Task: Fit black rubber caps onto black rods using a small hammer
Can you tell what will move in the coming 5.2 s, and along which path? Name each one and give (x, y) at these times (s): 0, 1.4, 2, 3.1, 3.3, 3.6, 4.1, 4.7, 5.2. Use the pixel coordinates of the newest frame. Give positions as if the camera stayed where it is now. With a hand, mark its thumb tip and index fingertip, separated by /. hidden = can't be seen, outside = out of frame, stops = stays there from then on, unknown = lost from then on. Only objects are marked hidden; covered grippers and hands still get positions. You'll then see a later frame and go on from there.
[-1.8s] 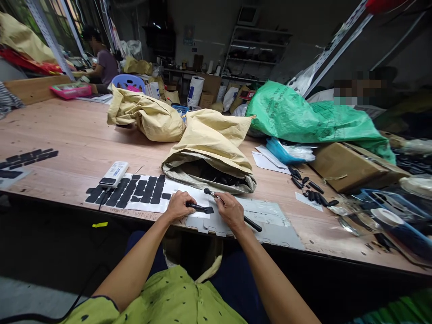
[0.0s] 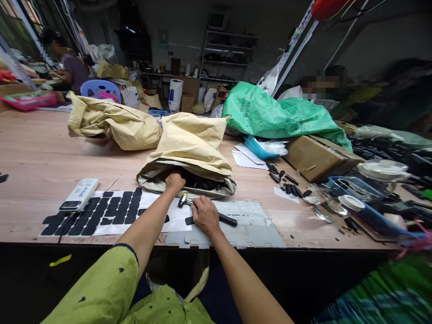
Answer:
small hammer with black handle: (207, 212) (202, 227) (210, 218) (209, 212) stops
black rod: hidden (170, 212) (172, 213) (181, 258) (181, 276) hidden hidden hidden hidden
right hand: (194, 206)/(193, 204) (187, 217)/(183, 214) (195, 208)/(192, 205) (194, 205)/(193, 203) stops

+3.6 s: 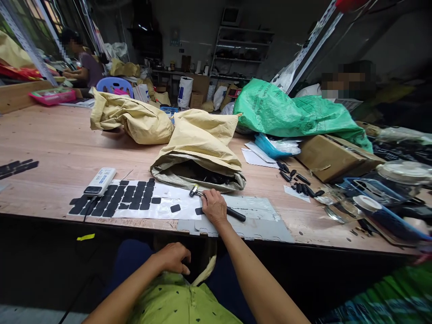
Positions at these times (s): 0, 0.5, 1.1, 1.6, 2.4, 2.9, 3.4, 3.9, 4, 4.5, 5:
small hammer with black handle: (217, 204) (218, 205) (218, 204) (218, 205) (217, 216) (220, 206) stops
black rod: hidden hidden (183, 193) (185, 200) (185, 201) (185, 199) (185, 196) (197, 247) (194, 266) hidden hidden
left hand: (189, 274)/(192, 265) (200, 177)/(197, 176) (186, 195)/(183, 193) (188, 204)/(186, 200) (188, 204)/(187, 201) (188, 201)/(187, 201) (183, 193)/(183, 205) (202, 252)/(198, 248) (197, 271)/(195, 267) (199, 195)/(199, 197) (191, 176)/(194, 175)

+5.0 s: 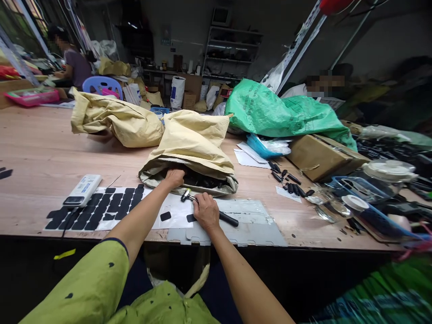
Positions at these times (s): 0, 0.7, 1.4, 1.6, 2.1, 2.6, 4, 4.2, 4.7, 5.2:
small hammer with black handle: (210, 209) (211, 210) (202, 225) (206, 224) (211, 211) (208, 208) stops
black rod: hidden hidden hidden hidden hidden hidden hidden hidden (191, 186) (178, 213)
left hand: (183, 181)/(186, 179) (178, 215)/(177, 208) (177, 214)/(177, 211) (177, 214)/(178, 209) (176, 215)/(177, 210) (177, 210)/(177, 210) (201, 223)/(200, 225) (204, 182)/(200, 187) (191, 192)/(186, 196) (178, 216)/(178, 211)
right hand: (196, 201)/(195, 199) (196, 201)/(195, 199) (186, 214)/(182, 210) (190, 212)/(186, 208) (196, 200)/(193, 197) stops

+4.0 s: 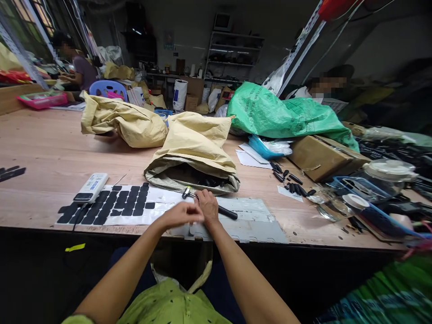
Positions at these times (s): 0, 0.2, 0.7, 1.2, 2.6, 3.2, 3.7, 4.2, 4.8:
black rod: hidden hidden (194, 184) (182, 210) (182, 211) (184, 211) (194, 271) hidden hidden
left hand: (204, 218)/(203, 221) (207, 180)/(203, 185) (194, 190)/(189, 193) (182, 213)/(181, 209) (181, 212)/(182, 209) (181, 208)/(181, 212) (193, 270)/(194, 268) (193, 267)/(196, 261) (201, 179)/(197, 177)

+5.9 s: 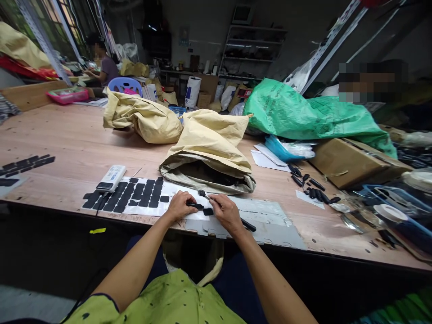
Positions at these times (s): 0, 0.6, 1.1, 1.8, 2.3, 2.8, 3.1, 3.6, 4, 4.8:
small hammer with black handle: (227, 211) (230, 216) (230, 207) (225, 203) (225, 203) (225, 203) (225, 202) (226, 202) (224, 203) (227, 210)
black rod: (194, 205) (194, 205) (194, 206) (195, 202) (203, 261) hidden hidden hidden hidden hidden
black rod: hidden hidden hidden hidden hidden hidden hidden (213, 194) (196, 208) (195, 205)
left hand: (197, 209)/(195, 204) (196, 210)/(196, 205) (196, 210)/(195, 205) (196, 200)/(196, 204) (201, 264)/(200, 260) (238, 194)/(236, 189) (241, 185)/(237, 180) (208, 194)/(211, 193) (198, 210)/(199, 203) (197, 207)/(197, 203)
right hand: (211, 200)/(207, 196) (212, 204)/(207, 199) (215, 196)/(211, 192) (211, 194)/(209, 191) (210, 194)/(209, 191) (211, 193)/(207, 187) (210, 192)/(206, 184) (211, 194)/(210, 191) (211, 194)/(209, 191) (213, 198)/(208, 195)

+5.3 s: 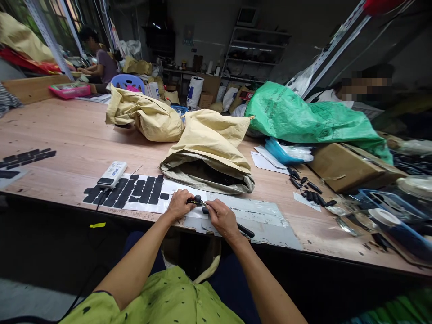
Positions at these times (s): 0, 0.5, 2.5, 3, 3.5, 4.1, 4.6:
small hammer with black handle: (224, 217) (231, 217) (224, 203) stops
black rod: hidden hidden hidden hidden hidden (200, 176) (193, 201)
right hand: (209, 204)/(204, 202) (215, 203)/(211, 201) (210, 194)/(209, 193) stops

